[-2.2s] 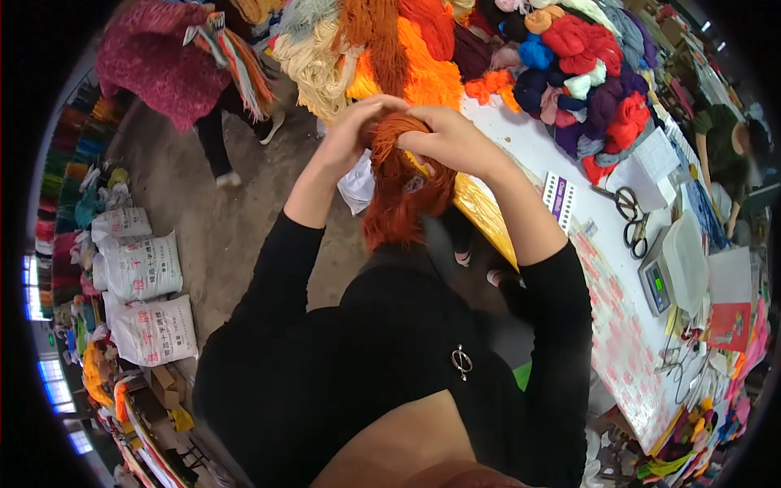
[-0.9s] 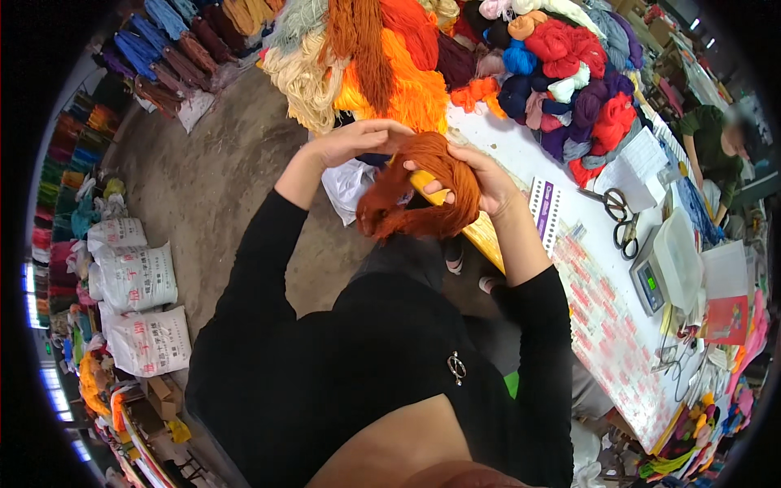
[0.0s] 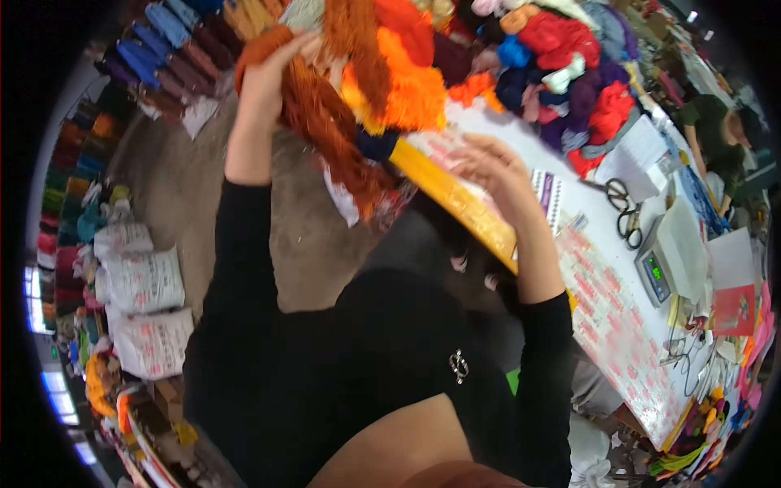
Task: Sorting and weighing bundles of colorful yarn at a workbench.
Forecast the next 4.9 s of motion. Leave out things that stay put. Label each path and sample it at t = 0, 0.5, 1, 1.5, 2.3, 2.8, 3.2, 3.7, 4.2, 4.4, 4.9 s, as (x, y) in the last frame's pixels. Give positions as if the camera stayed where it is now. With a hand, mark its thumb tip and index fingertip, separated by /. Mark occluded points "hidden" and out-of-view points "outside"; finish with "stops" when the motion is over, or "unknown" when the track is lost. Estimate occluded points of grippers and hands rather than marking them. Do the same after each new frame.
large rust-orange yarn hank: (315, 110) (271, 120) (406, 162) (476, 194) (476, 187) (473, 182) (476, 186) (481, 191) (473, 182) stops
left hand: (293, 46)/(306, 36) (216, 44)/(252, 28) (433, 153)/(454, 163) (511, 202)/(526, 219) (506, 187)/(521, 199) (504, 185)/(517, 197) (503, 188)/(514, 210) (511, 200)/(523, 213) (503, 186)/(517, 197) (504, 186)/(517, 196) (504, 189)/(516, 208)
right hand: (476, 154)/(464, 140) (500, 156)/(488, 147) (471, 194)/(466, 191) (513, 225)/(504, 228) (525, 227)/(514, 231) (530, 233)/(516, 240) (517, 238)/(503, 243) (509, 224)/(506, 227) (527, 234)/(512, 240) (529, 235)/(513, 241) (503, 237)/(489, 248)

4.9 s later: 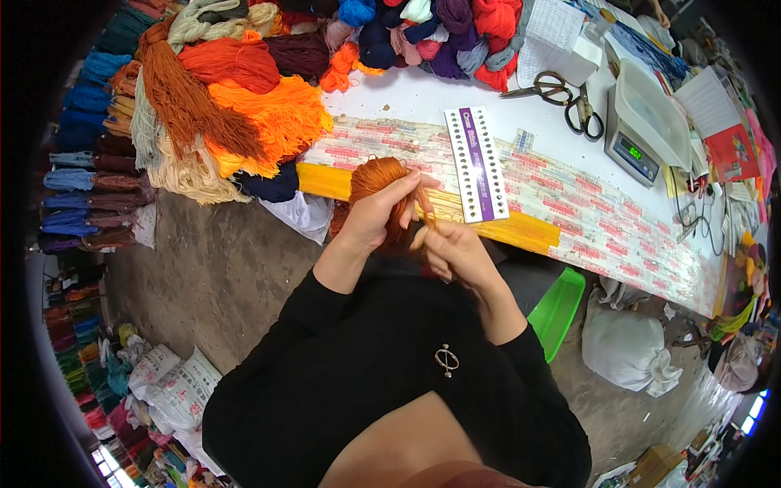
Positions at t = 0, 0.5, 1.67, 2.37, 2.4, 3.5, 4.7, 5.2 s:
left hand: (410, 173)/(436, 183) (425, 183)/(455, 194) (405, 168)/(432, 174) (425, 187)/(455, 193) (423, 184)/(454, 189) (400, 167)/(432, 188) (408, 178)/(436, 179) (408, 177)/(436, 181)
right hand: (435, 226)/(426, 242) (431, 211)/(427, 207) (451, 215)/(440, 223) (432, 211)/(428, 212) (435, 210)/(431, 212) (482, 206)/(470, 216) (457, 211)/(447, 212) (456, 212)/(444, 208)

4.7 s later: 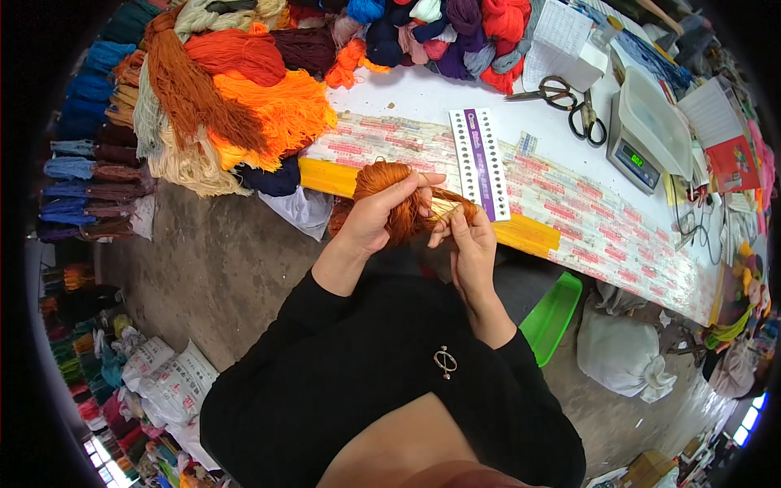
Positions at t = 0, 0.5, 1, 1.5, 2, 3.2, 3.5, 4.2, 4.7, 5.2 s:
large rust-orange yarn hank: (384, 189) (383, 190) (381, 191) (375, 187) (336, 186) (275, 225) (280, 214) (303, 196) stops
small bunch of rust-orange yarn strands: hidden hidden hidden hidden (532, 213) (702, 129) (724, 117) (687, 107) (641, 122) (641, 122)
left hand: (411, 176)/(439, 179) (411, 175)/(439, 180) (408, 175)/(435, 181) (397, 168)/(435, 175) (268, 146)/(262, 172) (161, 196)/(166, 197) (170, 190)/(175, 188) (197, 151)/(208, 144) (215, 148)/(228, 142) (212, 151)/(223, 147)
right hand: (459, 211)/(449, 212) (459, 212)/(446, 207) (455, 215)/(445, 209) (456, 214)/(446, 213) (612, 223)/(601, 229) unknown

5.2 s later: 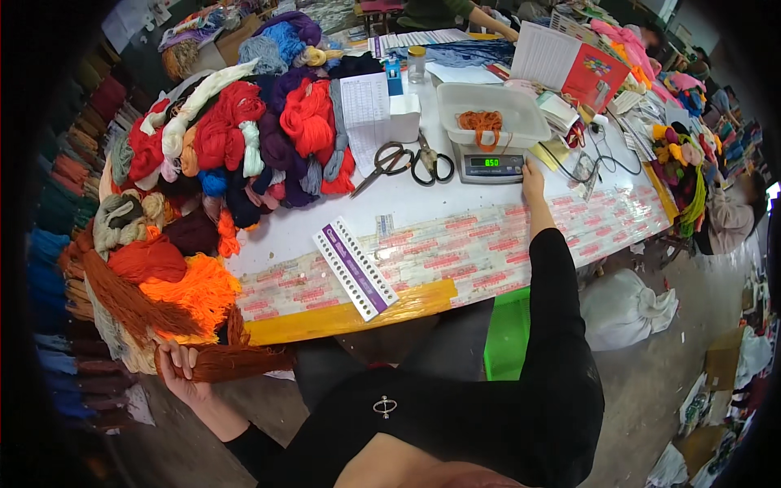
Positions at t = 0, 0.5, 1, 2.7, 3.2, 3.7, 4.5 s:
large rust-orange yarn hank: (234, 362) (234, 363) (213, 374) hidden hidden (297, 188) (380, 284)
small bunch of rust-orange yarn strands: (481, 123) (481, 123) (481, 123) (481, 123) (481, 123) (481, 123) (473, 161)
white and purple thread organizer card: (355, 267) (355, 267) (355, 267) (304, 289) (308, 298) stops
right hand: (524, 165)/(527, 156) (515, 169)/(518, 160) (430, 238)/(427, 227) (351, 296)/(354, 271) (377, 279)/(380, 257) (481, 241)/(485, 225) (462, 243)/(460, 239)

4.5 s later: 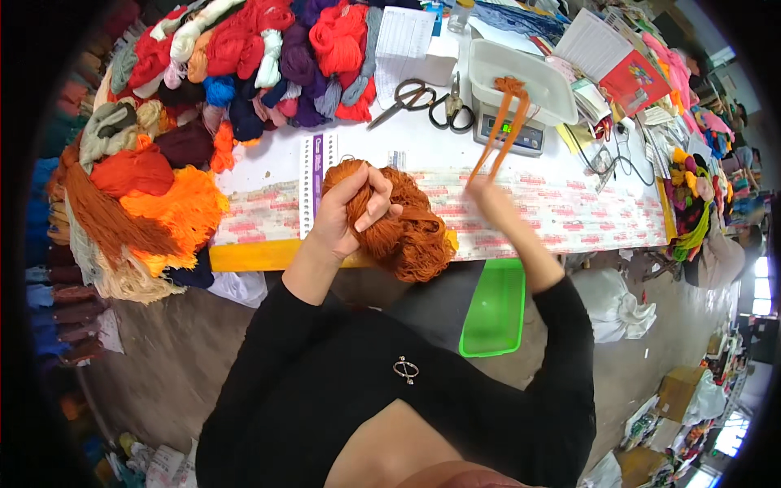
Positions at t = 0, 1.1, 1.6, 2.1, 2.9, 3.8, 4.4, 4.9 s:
large rust-orange yarn hank: (393, 220) (383, 226) (372, 204) (336, 195) (361, 196) (368, 196) stops
small bunch of rust-orange yarn strands: (504, 118) hidden (536, 201) (576, 222) (616, 57) (516, 90) stops
left hand: (361, 166)/(380, 186) (403, 198)/(435, 196) (303, 139)/(301, 159) (188, 139)/(189, 148) (308, 143)/(330, 150) (419, 187)/(440, 188) (415, 192)/(436, 195) (403, 184)/(430, 189)
right hand: (473, 196)/(472, 192) (444, 228)/(444, 223) (619, 195)/(616, 194) (674, 244)/(671, 245) unknown

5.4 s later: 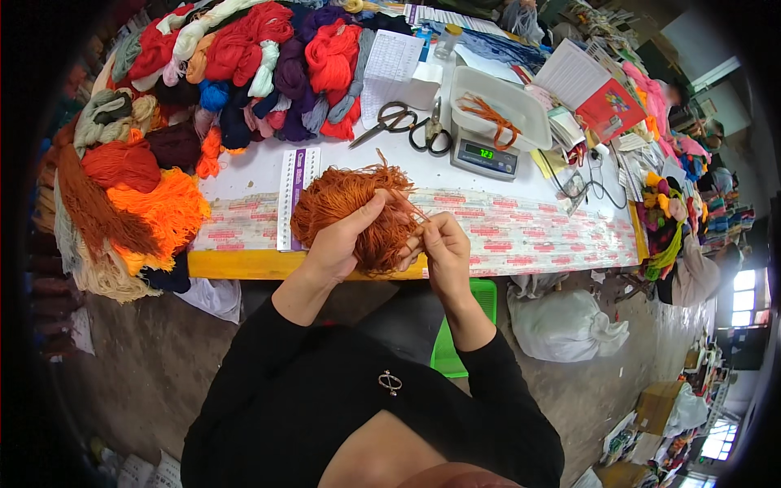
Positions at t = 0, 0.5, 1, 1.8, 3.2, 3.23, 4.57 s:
large rust-orange yarn hank: (351, 213) (350, 214) (362, 213) (349, 223) (361, 216) (363, 216) (343, 200)
small bunch of rust-orange yarn strands: (492, 117) (492, 117) (492, 117) (426, 178) hidden hidden (532, 204)
left hand: (376, 192)/(403, 198) (375, 189)/(402, 190) (366, 211)/(383, 237) (337, 169)/(382, 156) (394, 194)/(424, 186) (399, 195)/(425, 185) (235, 137)/(238, 148)
right hand: (430, 224)/(421, 233) (430, 224)/(419, 232) (497, 169)/(494, 167) (437, 241)/(437, 244) (440, 220)/(438, 223) (438, 222)/(435, 225) (618, 214)/(614, 216)

